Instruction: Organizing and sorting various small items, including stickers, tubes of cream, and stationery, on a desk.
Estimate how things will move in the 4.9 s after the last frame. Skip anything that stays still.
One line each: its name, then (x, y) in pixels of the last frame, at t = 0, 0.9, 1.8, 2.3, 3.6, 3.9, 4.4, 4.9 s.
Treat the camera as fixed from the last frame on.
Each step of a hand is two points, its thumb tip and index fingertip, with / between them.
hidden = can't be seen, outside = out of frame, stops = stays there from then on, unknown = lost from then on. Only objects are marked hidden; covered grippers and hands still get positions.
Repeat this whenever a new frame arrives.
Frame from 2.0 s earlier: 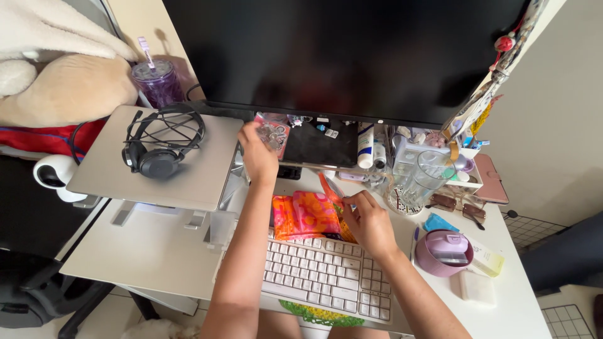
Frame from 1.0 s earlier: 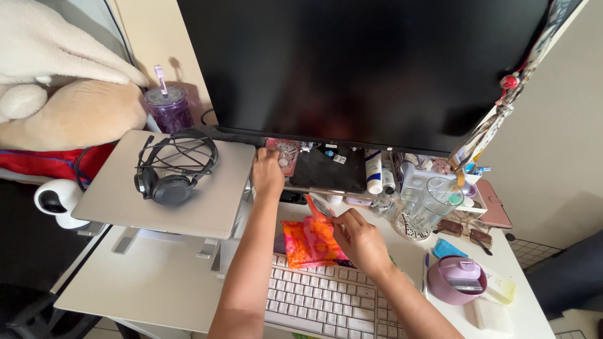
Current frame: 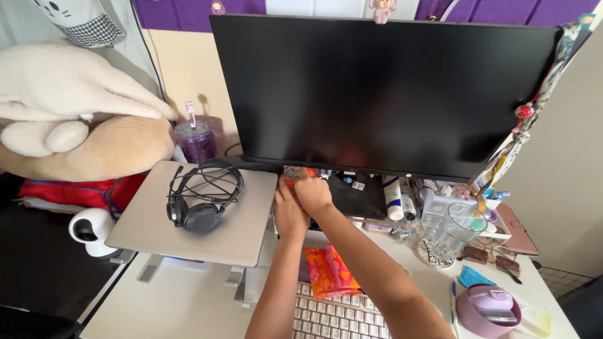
pink sticker pack: (293, 173) (305, 195) (313, 197) (296, 199) (298, 195) (299, 197) stops
left hand: (307, 201)/(280, 176) (314, 206)/(295, 181) (313, 207)/(299, 183) (308, 204)/(281, 187) (288, 208)/(287, 187) (288, 208)/(286, 187) (288, 209)/(286, 190) (292, 200)/(286, 189)
right hand: (301, 187)/(300, 183) (336, 231)/(334, 224) (383, 262)/(375, 254) (310, 196)/(307, 191) (312, 212)/(314, 207) (302, 218)/(302, 213) (310, 205)/(308, 198) (311, 212)/(307, 203)

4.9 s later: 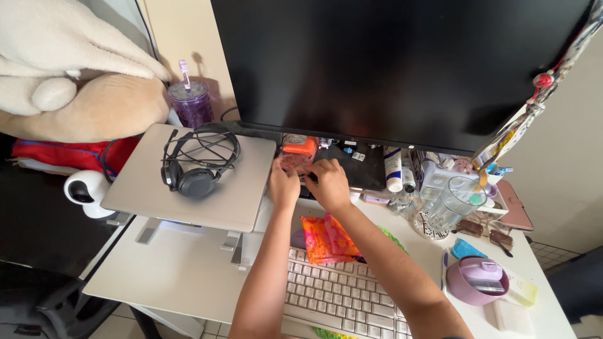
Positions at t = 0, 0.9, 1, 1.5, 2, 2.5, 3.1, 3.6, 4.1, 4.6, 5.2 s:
purple and white figurine: (324, 142) hidden hidden hidden hidden hidden hidden hidden (333, 161) (336, 171) (336, 170)
left hand: (289, 167)/(283, 156) (312, 181)/(307, 164) (319, 173)/(314, 158) (323, 157)/(317, 138) (322, 157)/(316, 146) (321, 159)/(314, 150) (322, 160)/(312, 140) (320, 163)/(309, 138) (320, 164)/(308, 146) (339, 173)/(335, 161) (351, 176)/(350, 166)
right hand: (308, 179)/(305, 170) (341, 161)/(341, 149) (338, 158)/(339, 145) (331, 156)/(332, 151) (333, 155)/(335, 154) (330, 155)/(328, 144) (330, 154)/(330, 144) (331, 156)/(327, 145) (336, 173)/(337, 157) (363, 167)/(363, 152) (353, 162)/(360, 148)

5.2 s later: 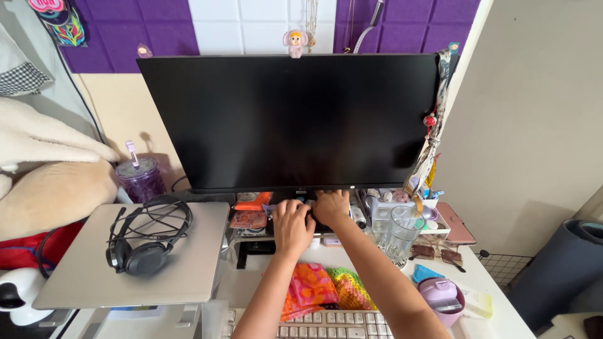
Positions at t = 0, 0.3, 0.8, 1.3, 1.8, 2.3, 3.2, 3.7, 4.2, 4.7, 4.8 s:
purple and white figurine: (294, 214) (294, 214) (295, 213) (292, 208) (297, 204) (277, 217) (268, 222) (301, 211) (300, 207) stops
small blue USB dongle: (300, 196) (300, 196) (300, 196) (300, 196) (300, 196) (300, 196) (298, 198) (321, 228) (326, 238) (324, 241) (319, 242)
left hand: (310, 217)/(307, 208) (309, 217)/(306, 210) (294, 218)/(291, 206) (291, 216)/(286, 214) (292, 218)/(288, 211) (289, 222)/(277, 215) (278, 226)/(265, 222) (307, 217)/(290, 202) (303, 216)/(285, 201) (317, 237)/(309, 226) (321, 251)/(317, 240)
right hand: (312, 203)/(317, 189) (312, 202)/(316, 189) (320, 214)/(324, 198) (319, 215)/(319, 206) (300, 219)/(304, 209) (296, 237)/(291, 217) (310, 201)/(311, 196) (323, 235)/(329, 234) (330, 244)/(334, 241) (330, 244)/(331, 240) (328, 245)/(328, 239)

